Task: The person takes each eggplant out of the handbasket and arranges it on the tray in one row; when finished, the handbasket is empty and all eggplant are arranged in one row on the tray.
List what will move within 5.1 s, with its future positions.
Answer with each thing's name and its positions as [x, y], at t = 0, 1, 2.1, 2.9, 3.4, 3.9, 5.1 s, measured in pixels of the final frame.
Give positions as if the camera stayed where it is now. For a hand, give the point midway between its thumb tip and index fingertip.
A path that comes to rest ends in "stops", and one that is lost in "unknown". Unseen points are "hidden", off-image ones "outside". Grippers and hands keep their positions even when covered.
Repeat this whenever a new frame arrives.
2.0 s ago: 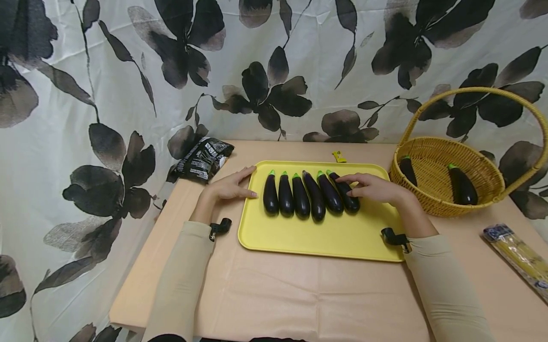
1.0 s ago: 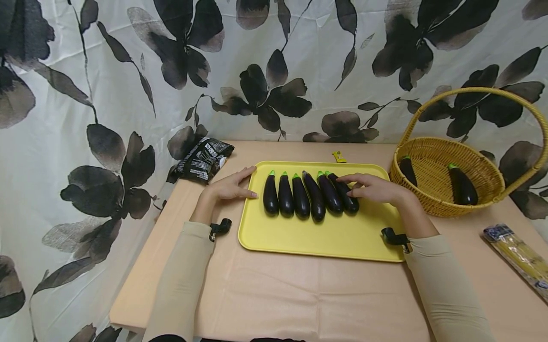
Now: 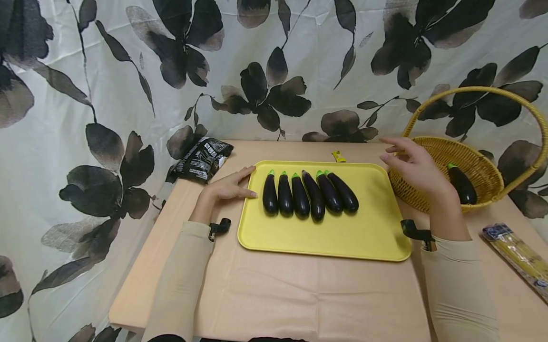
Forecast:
dark purple eggplant: [408, 170] [408, 170] [409, 172] [408, 169] [410, 166] [415, 163] [414, 152]
right hand: [380, 146] [414, 145] [411, 163] [409, 164] [412, 160] [418, 153] [404, 149]

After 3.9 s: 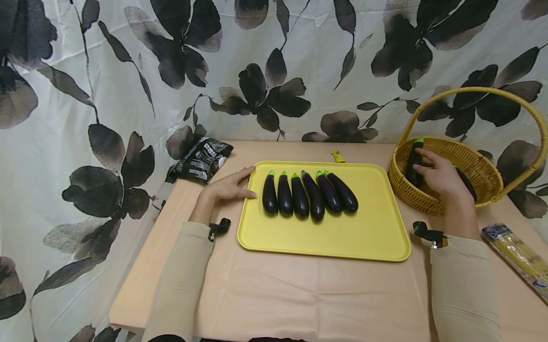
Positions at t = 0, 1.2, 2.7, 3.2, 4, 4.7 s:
dark purple eggplant: [414, 163] [413, 153] [369, 178] [364, 181] [358, 190] [357, 190]
right hand: [417, 154] [404, 150] [358, 176] [354, 179] [349, 183] [349, 183]

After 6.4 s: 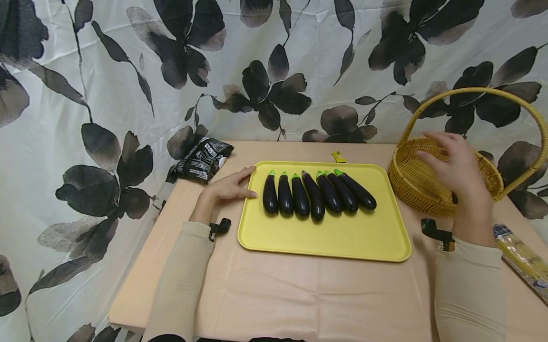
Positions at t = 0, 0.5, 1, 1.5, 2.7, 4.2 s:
dark purple eggplant: [455, 198] [455, 198] [450, 177] [442, 181] [440, 178] [428, 148]
right hand: [423, 140] [442, 157] [442, 168] [437, 172] [436, 173] [431, 151]

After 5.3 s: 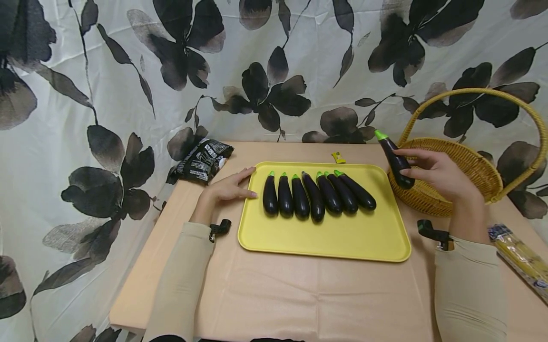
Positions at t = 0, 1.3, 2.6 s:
dark purple eggplant: [396, 161] [371, 178] hidden
right hand: [400, 162] [369, 176] unknown

